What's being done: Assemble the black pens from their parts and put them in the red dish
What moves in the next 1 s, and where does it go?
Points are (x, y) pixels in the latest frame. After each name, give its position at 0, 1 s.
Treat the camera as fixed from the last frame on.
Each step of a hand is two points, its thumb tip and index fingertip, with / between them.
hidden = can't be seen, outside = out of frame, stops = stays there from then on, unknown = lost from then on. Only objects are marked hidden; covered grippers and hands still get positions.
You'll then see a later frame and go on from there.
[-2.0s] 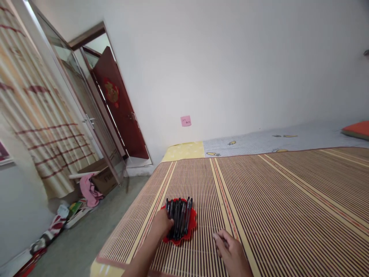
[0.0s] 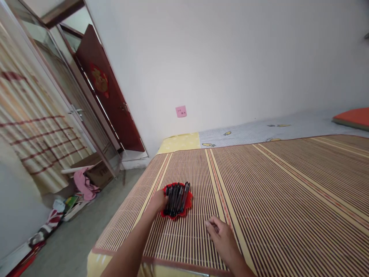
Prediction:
left hand: (167, 198)/(167, 197) (241, 228)/(242, 228)
right hand: (206, 221)/(208, 230) (211, 226)/(208, 226)

